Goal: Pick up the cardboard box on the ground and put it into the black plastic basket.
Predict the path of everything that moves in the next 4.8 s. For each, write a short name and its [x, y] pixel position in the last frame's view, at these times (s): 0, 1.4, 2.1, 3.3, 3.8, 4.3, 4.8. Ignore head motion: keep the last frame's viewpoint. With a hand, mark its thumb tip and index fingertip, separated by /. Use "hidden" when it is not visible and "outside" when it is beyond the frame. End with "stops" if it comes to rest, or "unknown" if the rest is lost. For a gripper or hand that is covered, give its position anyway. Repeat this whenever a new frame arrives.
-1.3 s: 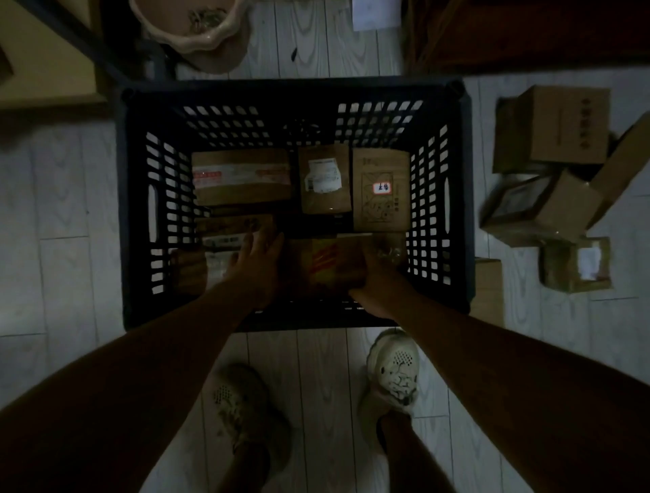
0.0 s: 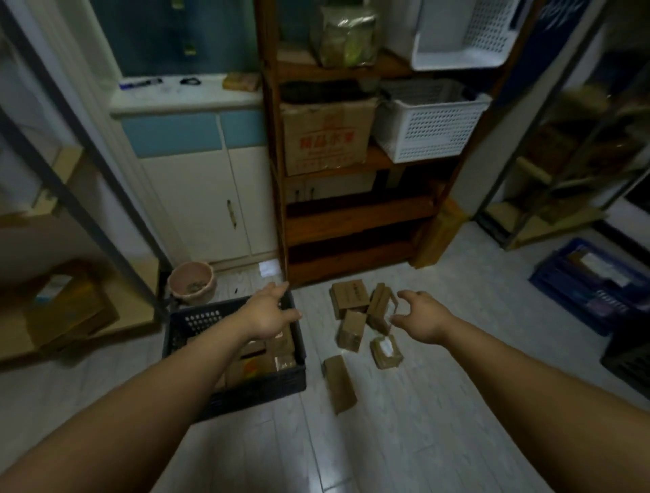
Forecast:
flat cardboard box with white label: [388, 311] [388, 311] [385, 307] [393, 257] [370, 219] [275, 244] [205, 241]
left hand: [303, 308]/[286, 277] [397, 268]/[388, 270] [386, 311]/[376, 315] [370, 247]/[362, 250] [358, 235]/[326, 215] [247, 266]/[214, 251] [167, 258]/[142, 246]
right hand: [388, 315]/[398, 292] [441, 251]/[437, 243] [395, 292]/[392, 287] [412, 240]/[406, 223] [405, 208]/[395, 189] [315, 253]/[307, 219] [240, 252]/[232, 219]

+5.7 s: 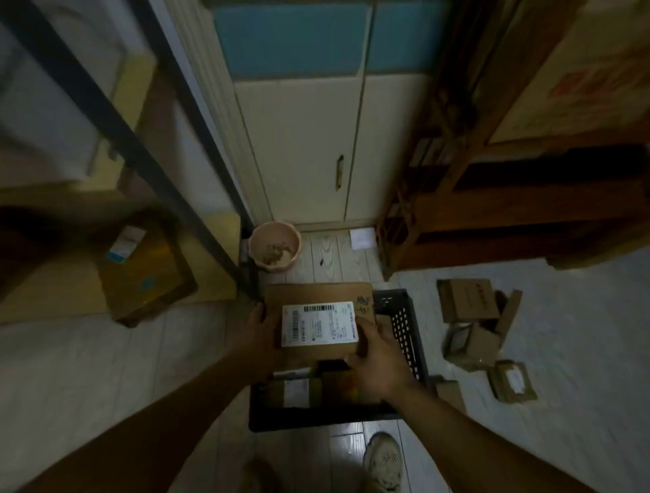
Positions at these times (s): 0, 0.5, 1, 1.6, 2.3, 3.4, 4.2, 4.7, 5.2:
flat cardboard box with white label: [319, 322] [307, 338] [302, 334] stops
taped cardboard box with blue-marked label: [472, 346] [472, 346] [472, 346] [472, 346] [472, 346] [472, 346] [472, 346] [474, 347] [511, 338]
left hand: [303, 349]/[284, 297] [297, 354]/[290, 335] [289, 352]/[290, 332] [305, 378]/[293, 347] outside/[574, 408] outside [529, 354]/[492, 338] [478, 345]/[466, 345] [504, 337]/[491, 335]
right hand: [345, 353]/[351, 310] [327, 351]/[328, 331] [318, 348]/[322, 328] [375, 347]/[375, 330] outside outside [579, 341]/[566, 328] [482, 338]/[478, 330] [531, 340]/[523, 321]

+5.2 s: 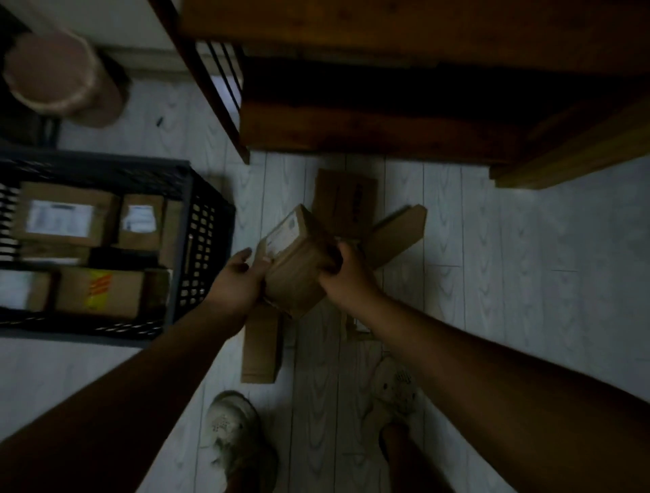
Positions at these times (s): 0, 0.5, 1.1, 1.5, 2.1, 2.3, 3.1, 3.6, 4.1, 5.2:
taped cardboard box with blue-marked label: [296, 260] hidden hidden hidden outside outside [173, 223] [157, 229] stops

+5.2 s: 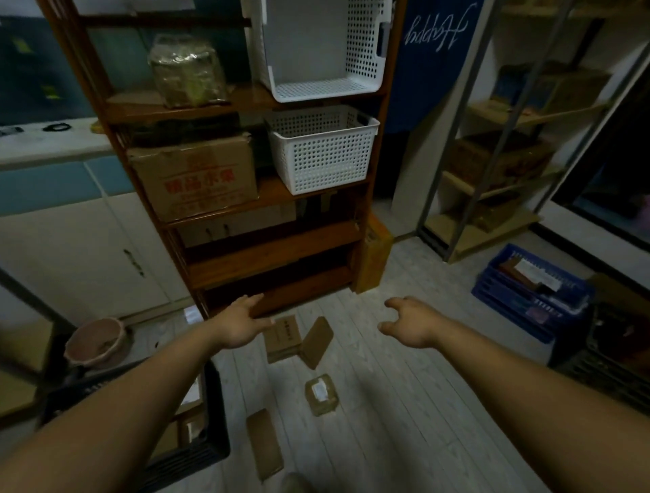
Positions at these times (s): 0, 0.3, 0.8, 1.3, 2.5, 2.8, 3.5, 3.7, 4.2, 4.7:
flat cardboard box with label and handwriting: [316, 342] [316, 342] [316, 342] [314, 339] [266, 274] [228, 261] outside outside outside [68, 392]
left hand: [276, 316]/[262, 289] [299, 294]/[289, 280] [297, 316]/[278, 314] [307, 347]/[291, 348] [238, 305]/[224, 288] [187, 299]/[162, 275] outside outside outside [45, 412]/[47, 399]
right hand: [375, 322]/[386, 297] [372, 291]/[381, 277] [335, 298]/[334, 293] [325, 322]/[328, 308] [303, 267]/[299, 252] [272, 267]/[274, 237] [39, 367]/[41, 309] [34, 348]/[32, 300] [21, 340]/[37, 319] [87, 396]/[98, 377]

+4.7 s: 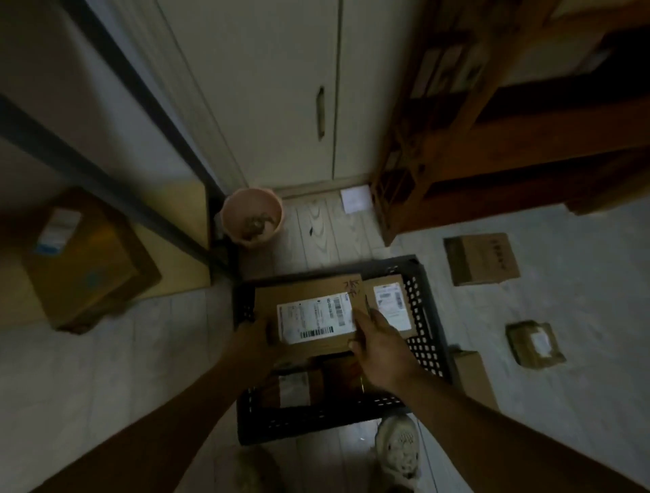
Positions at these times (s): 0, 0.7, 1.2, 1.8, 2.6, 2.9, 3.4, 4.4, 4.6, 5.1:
flat cardboard box with label and handwriting: [310, 317] [296, 311] stops
small tape-wrapped cardboard box: [535, 345] [535, 345] [535, 345] [535, 345] [535, 345] [535, 345] [535, 345] [533, 344] [523, 343] [583, 326]
left hand: [289, 343]/[276, 316] [292, 338]/[275, 308] [284, 359]/[258, 323] outside unknown
right hand: [350, 337]/[351, 306] [325, 329]/[322, 308] [349, 334]/[350, 310] outside unknown

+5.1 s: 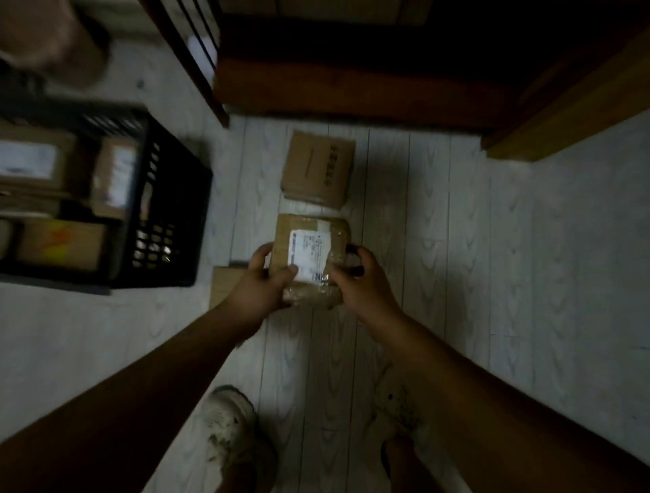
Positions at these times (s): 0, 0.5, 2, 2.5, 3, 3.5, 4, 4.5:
small tape-wrapped cardboard box: [311, 258] hidden hidden outside [73, 235] [119, 252] [124, 248] [131, 250]

